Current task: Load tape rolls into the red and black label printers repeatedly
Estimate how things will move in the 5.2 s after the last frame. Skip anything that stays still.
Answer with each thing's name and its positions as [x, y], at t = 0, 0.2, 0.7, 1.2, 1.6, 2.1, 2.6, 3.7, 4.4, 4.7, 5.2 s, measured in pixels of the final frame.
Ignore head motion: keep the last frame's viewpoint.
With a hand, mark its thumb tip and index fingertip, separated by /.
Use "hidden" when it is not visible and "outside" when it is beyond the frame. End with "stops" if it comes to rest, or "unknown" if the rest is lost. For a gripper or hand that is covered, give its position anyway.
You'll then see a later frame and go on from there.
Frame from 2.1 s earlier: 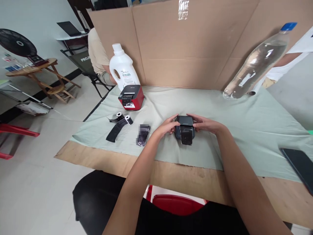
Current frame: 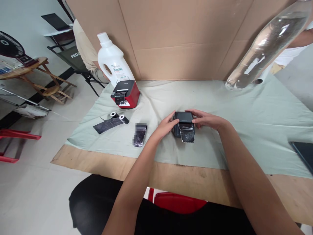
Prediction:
black label printer: [183, 125] [183, 123] [183, 126] [228, 112] [257, 116] [262, 118] stops
red label printer: [126, 95] [126, 95] [126, 95] [126, 95] [126, 95] [126, 95] [125, 94] [192, 128] stops
left hand: [178, 119]/[174, 110] [179, 120]/[175, 111] [177, 129]/[176, 113] [183, 131]/[186, 123] [192, 144]/[193, 131] [162, 124]/[169, 118] [113, 90]/[117, 92] [179, 132]/[176, 122] [179, 135]/[182, 131] [177, 135]/[182, 130] [172, 128]/[181, 124]
right hand: [191, 122]/[184, 112] [191, 121]/[184, 113] [176, 127]/[186, 111] [212, 114]/[226, 100] [249, 111]/[268, 101] [197, 105]/[202, 89] [123, 103]/[128, 88] [192, 145]/[210, 122] [193, 142]/[212, 121] stops

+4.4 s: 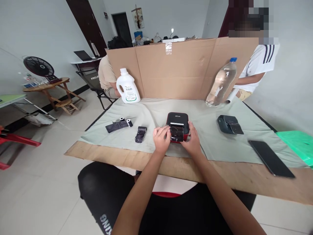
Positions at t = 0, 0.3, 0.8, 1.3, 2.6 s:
red label printer: [178, 127] [177, 127] [177, 128] [178, 129] [151, 127]
left hand: [168, 129]/[171, 128] [167, 129]/[171, 127] [164, 126]/[171, 124] [165, 128]/[171, 126] [179, 189]/[180, 193]

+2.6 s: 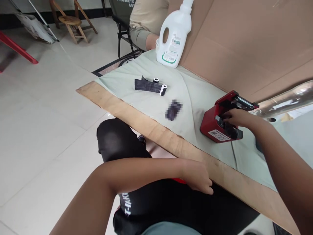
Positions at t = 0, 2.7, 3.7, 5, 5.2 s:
red label printer: [223, 121] [223, 121] [223, 121] [223, 121] [234, 118]
black tape roll with white core: [162, 90] [162, 90] [221, 123] [225, 124] [225, 124]
left hand: [204, 187]/[202, 190] [208, 181]/[206, 183] [202, 146]/[200, 147] [215, 140]/[230, 133] [219, 137]/[231, 131]

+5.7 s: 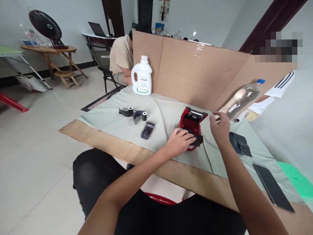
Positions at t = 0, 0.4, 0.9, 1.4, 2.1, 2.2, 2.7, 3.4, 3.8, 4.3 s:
left hand: [189, 142]/[195, 138] [189, 146]/[197, 144] [191, 148]/[195, 138] [184, 142]/[186, 126] [182, 141]/[184, 125] [182, 141]/[184, 123] [185, 132]/[184, 119] [183, 127]/[184, 118] [183, 127]/[184, 120] [188, 134]/[183, 121]
right hand: [209, 116]/[208, 115] [206, 125]/[203, 122] [206, 138]/[199, 132] [205, 140]/[200, 133] [205, 141]/[201, 131] [205, 141]/[205, 129] [205, 139]/[203, 130] [200, 134]/[198, 128] [200, 134]/[198, 128] [201, 138]/[198, 128]

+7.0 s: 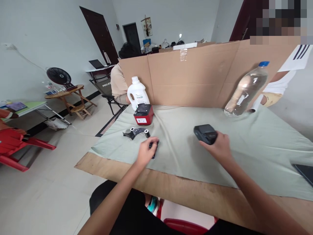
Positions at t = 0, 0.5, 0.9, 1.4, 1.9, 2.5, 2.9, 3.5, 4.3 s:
black label printer: [205, 134] [191, 137] stops
left hand: [156, 143]/[159, 139] [180, 143]/[184, 132] [179, 144]/[184, 134] [177, 145]/[184, 136] [177, 145]/[185, 136] [178, 145]/[183, 136] [178, 143]/[184, 135] [182, 133]/[182, 125] [184, 148]/[180, 138]
right hand: [201, 140]/[212, 133] [186, 147]/[198, 134] [191, 150]/[201, 136] [195, 148]/[201, 137] [196, 148]/[201, 137] [195, 148]/[200, 137] [196, 147]/[199, 138] [196, 147]/[198, 138] [190, 136]/[191, 134]

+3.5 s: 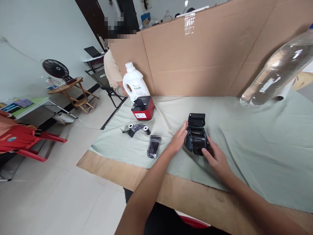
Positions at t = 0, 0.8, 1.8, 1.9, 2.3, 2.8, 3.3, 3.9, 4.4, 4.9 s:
black label printer: [197, 138] [194, 138] [188, 136] stops
black tape roll with white core: [147, 131] [147, 131] [147, 131] [147, 130] [146, 128] [144, 128] [172, 148] [200, 121] [198, 122] [194, 131]
black tape roll with white core: [197, 136] [197, 129] [125, 142] stops
left hand: [186, 131]/[186, 120] [187, 150]/[184, 136] [182, 165]/[183, 152] [185, 167]/[185, 152] [183, 168]/[183, 154] [168, 156]/[168, 145] [166, 155]/[170, 148] [181, 163]/[177, 145] [183, 166]/[181, 148] [182, 167]/[181, 149]
right hand: [202, 148]/[205, 136] [195, 133]/[196, 131] [119, 142]/[123, 137] [121, 132]/[125, 129] [144, 130]/[145, 127] [146, 133]/[147, 124] [167, 156]/[170, 148] [198, 129]/[199, 125] [196, 129]/[197, 126] [197, 134]/[201, 133]

